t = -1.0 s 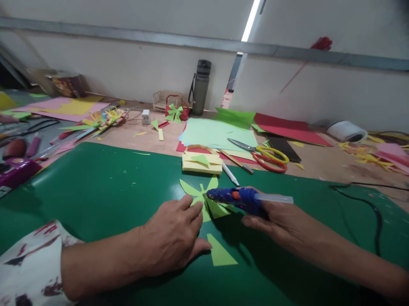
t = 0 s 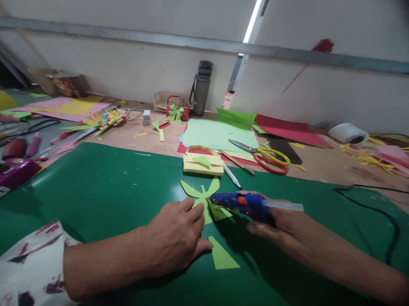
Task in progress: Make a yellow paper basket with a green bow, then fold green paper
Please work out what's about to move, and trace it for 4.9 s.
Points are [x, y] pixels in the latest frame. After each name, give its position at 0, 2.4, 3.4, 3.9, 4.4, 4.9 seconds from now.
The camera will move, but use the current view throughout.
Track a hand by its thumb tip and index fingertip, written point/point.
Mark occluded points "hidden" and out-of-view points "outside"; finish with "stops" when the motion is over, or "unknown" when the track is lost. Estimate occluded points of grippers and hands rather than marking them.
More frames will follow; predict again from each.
blue hot glue gun: [247, 204] [307, 198] [307, 195] [313, 197] stops
yellow paper basket: [203, 163] [203, 163] [203, 163] [203, 163] [202, 157] [202, 151]
white pen: [232, 176] [232, 176] [232, 176] [232, 176] [226, 160] [226, 161]
left hand: [214, 247]/[200, 227] [204, 233]/[197, 227] [205, 228]/[199, 222] [205, 227]/[194, 226] unknown
right hand: [248, 220]/[247, 222] [324, 208]/[310, 180] [339, 213]/[314, 190] [236, 194]/[232, 199] [223, 180]/[217, 178] [222, 178]/[219, 180]

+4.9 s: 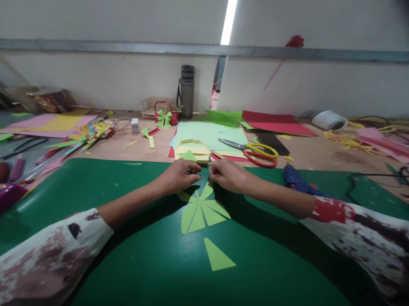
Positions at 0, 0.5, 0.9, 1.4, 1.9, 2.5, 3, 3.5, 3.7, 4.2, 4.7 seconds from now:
left hand: [200, 177]/[203, 173] [201, 184]/[205, 179] [203, 184]/[205, 187] [201, 181]/[205, 186] [197, 183]/[202, 181] [194, 201]/[193, 208] [193, 200]/[191, 209] [193, 200]/[191, 210] [192, 200]/[191, 209] [193, 201]/[190, 210] [193, 200]/[194, 206]
right hand: [213, 178]/[211, 180] [212, 185]/[211, 184] [212, 184]/[207, 173] [210, 179]/[210, 181] [210, 182]/[205, 188] [204, 194]/[203, 200] [207, 187]/[202, 192] [203, 185]/[201, 184] [204, 185]/[200, 181] [206, 192]/[203, 198] [204, 197]/[205, 199]

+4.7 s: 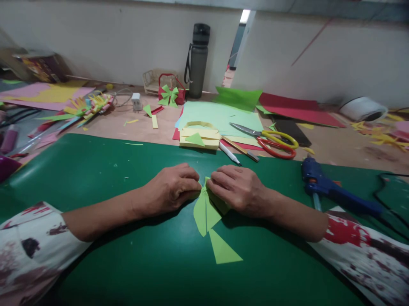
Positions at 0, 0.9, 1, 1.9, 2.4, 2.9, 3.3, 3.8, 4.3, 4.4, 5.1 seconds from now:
left hand: [200, 189]/[199, 195] [196, 185]/[206, 190] [195, 185]/[205, 190] [200, 186]/[206, 191] [195, 186]/[206, 191] [194, 185]/[205, 190] [191, 185]/[205, 191] [190, 196]/[203, 197] [204, 208]/[200, 203] [205, 209]/[201, 204] [193, 192]/[199, 188]
right hand: [213, 187]/[212, 188] [211, 187]/[212, 189] [214, 184]/[211, 185] [225, 183]/[222, 179] [224, 195]/[220, 191] [218, 193]/[223, 197] [216, 190]/[222, 195] [218, 191]/[224, 197] [218, 190]/[223, 194] [217, 191]/[219, 187] [211, 188]/[209, 191]

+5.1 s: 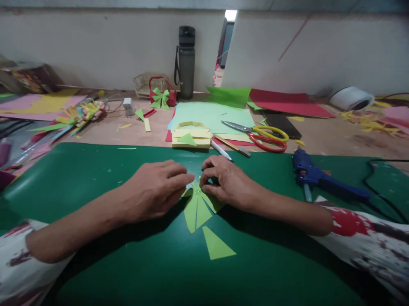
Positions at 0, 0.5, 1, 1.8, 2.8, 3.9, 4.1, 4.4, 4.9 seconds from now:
left hand: [185, 192]/[191, 187] [191, 231]/[188, 228] [189, 206]/[192, 214] [187, 200]/[183, 207] [187, 198]/[182, 204] [179, 189]/[181, 178] [183, 187]/[188, 179] [190, 183]/[189, 184] [194, 181]/[189, 183]
right hand: [205, 186]/[202, 189] [204, 186]/[201, 189] [205, 186]/[202, 190] [205, 186]/[203, 192] [202, 191]/[196, 197] stops

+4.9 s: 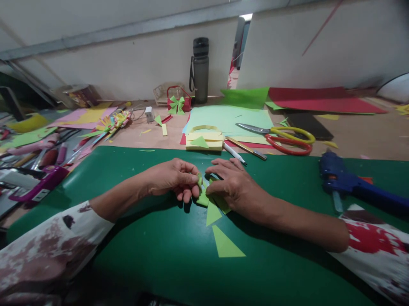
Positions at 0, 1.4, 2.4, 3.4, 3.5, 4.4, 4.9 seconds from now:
left hand: [205, 181]/[200, 184] [200, 190]/[195, 193] [216, 231]/[205, 208] [214, 232]/[205, 210] [215, 232]/[206, 210] [214, 229]/[210, 214] [213, 225]/[209, 214]
right hand: [215, 189]/[207, 197] [216, 185]/[208, 192] [213, 188]/[208, 196] [215, 186]/[206, 165] [215, 186]/[205, 166] [365, 183]/[375, 195] [367, 189]/[350, 165]

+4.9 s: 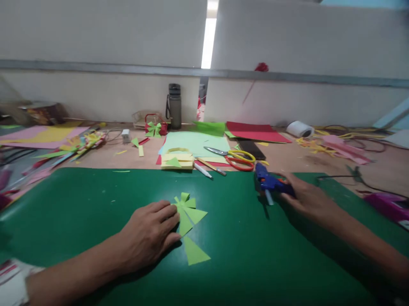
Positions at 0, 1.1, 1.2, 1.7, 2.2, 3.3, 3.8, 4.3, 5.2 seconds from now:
blue hot glue gun: [270, 182] [214, 200] [214, 198] [212, 201] [212, 203] [212, 201] [214, 206] stops
right hand: [279, 190]/[270, 175] [210, 221]/[218, 226] [209, 218]/[217, 221] [208, 220]/[218, 224] [207, 222]/[218, 227] [208, 219]/[218, 226] [210, 224]/[220, 231] [210, 223]/[217, 228] [213, 223]/[216, 228]

